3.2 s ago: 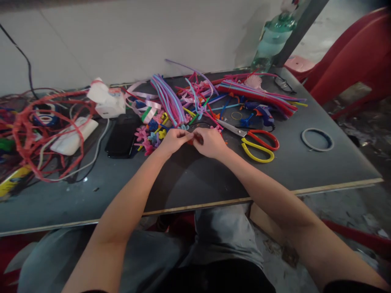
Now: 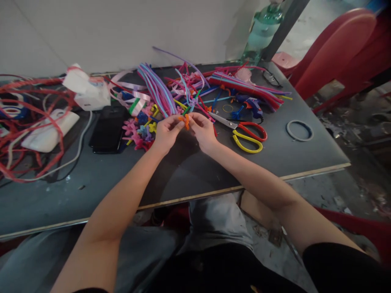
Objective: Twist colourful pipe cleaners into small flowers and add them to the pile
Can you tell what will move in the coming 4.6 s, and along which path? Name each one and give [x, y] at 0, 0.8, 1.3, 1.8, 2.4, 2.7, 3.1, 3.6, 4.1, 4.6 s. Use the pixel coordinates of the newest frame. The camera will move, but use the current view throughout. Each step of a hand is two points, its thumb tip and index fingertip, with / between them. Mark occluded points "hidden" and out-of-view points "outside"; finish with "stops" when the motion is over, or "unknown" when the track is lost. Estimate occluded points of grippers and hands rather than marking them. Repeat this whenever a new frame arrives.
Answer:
orange pipe cleaner flower: [187, 121] [182, 118] [183, 117] [183, 122] [184, 122] [186, 128] [188, 133] [184, 127] [190, 131] [190, 132]
left hand: [188, 122]/[186, 122] [186, 117]/[181, 118] [183, 116]/[180, 122] [181, 119]/[177, 128] [175, 113]/[175, 107] [186, 123]/[190, 121] [185, 128]/[187, 127] [182, 124]/[181, 128] [186, 125]/[189, 123] [186, 127]/[184, 132]
right hand: [183, 115]/[185, 118] [179, 115]/[182, 118] [179, 114]/[183, 124] [181, 116]/[184, 124] [180, 120]/[188, 127] [179, 127]/[187, 132] [179, 130]/[189, 136] [186, 125]/[184, 129] [188, 128]/[190, 134] [191, 128]/[188, 132]

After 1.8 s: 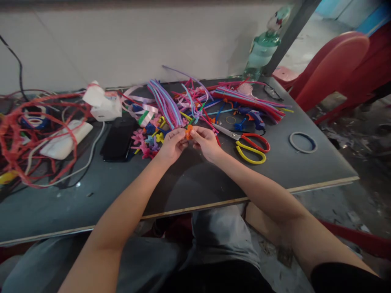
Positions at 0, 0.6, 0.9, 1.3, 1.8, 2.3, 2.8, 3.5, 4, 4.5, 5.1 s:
orange pipe cleaner flower: [189, 132] [190, 132] [192, 138] [193, 142] [189, 136] [195, 139] [195, 140] [187, 135] [190, 130] [189, 134] [193, 134]
left hand: [188, 129]/[183, 137] [182, 124]/[182, 118] [192, 133]/[195, 131] [191, 138]/[192, 137] [188, 133]/[186, 137] [192, 134]/[194, 133] [191, 136]/[190, 140] [190, 129]/[187, 135] [194, 131]/[191, 131] [190, 128]/[187, 129] [194, 132]/[192, 132]
right hand: [188, 127]/[189, 133] [186, 131]/[193, 137] [185, 136]/[192, 141] [185, 139]/[195, 145] [192, 134]/[189, 138] [193, 137]/[195, 142] [196, 137]/[193, 141] [187, 133]/[187, 136] [189, 127]/[192, 134] [193, 132]/[188, 133] [200, 119]/[198, 122]

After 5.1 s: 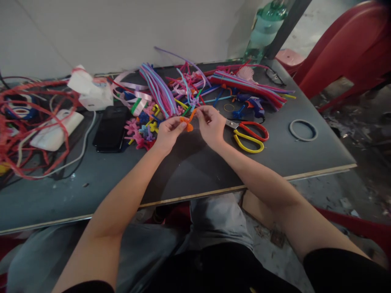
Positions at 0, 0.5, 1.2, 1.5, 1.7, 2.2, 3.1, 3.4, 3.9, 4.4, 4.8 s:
orange pipe cleaner flower: [188, 125] [187, 120] [184, 119] [189, 133] [191, 137] [184, 131] [188, 131] [187, 132] [186, 128] [186, 122] [186, 122]
left hand: [188, 122]/[188, 122] [187, 119]/[181, 119] [177, 115]/[181, 116] [185, 126]/[189, 126] [189, 129]/[190, 131] [187, 128]/[184, 133] [189, 128]/[186, 128] [189, 124]/[185, 126] [185, 121]/[182, 126] [186, 121]/[186, 120] [185, 120]/[184, 123]
right hand: [195, 108]/[194, 112] [183, 119]/[182, 120] [182, 118]/[185, 122] [184, 132]/[189, 136] [188, 136]/[190, 138] [190, 128]/[186, 133] [185, 130]/[185, 134] [185, 129]/[186, 134] [189, 125]/[188, 132] [186, 125]/[185, 130] [184, 123]/[184, 129]

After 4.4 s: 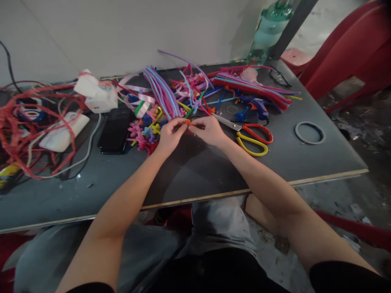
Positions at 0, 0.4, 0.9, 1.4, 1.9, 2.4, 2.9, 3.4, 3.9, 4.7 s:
orange pipe cleaner flower: [188, 125] [188, 124] [188, 126] [189, 124] [190, 130] [196, 123] [188, 122] [183, 125] stops
left hand: [188, 123]/[188, 122] [187, 122]/[186, 125] [187, 126]/[187, 128] [184, 119]/[185, 123] [189, 122]/[185, 120] [192, 131]/[197, 122] [189, 128]/[188, 114] [184, 125]/[181, 120] [184, 123]/[185, 122] [186, 124]/[185, 122]
right hand: [188, 127]/[186, 132] [186, 125]/[186, 131] [189, 125]/[190, 127] [185, 116]/[189, 123] [189, 132]/[189, 132] [192, 128]/[190, 125] [188, 125]/[187, 127] [190, 130]/[188, 136] [188, 127]/[183, 130] [188, 122]/[186, 125]

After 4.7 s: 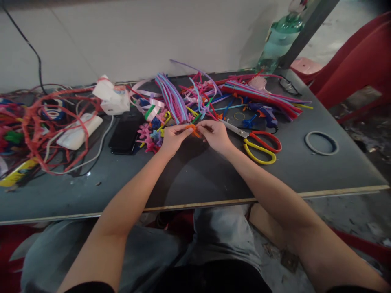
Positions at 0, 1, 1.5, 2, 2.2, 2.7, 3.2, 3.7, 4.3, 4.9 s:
right hand: [196, 127]/[193, 129] [262, 88]/[214, 88] unknown

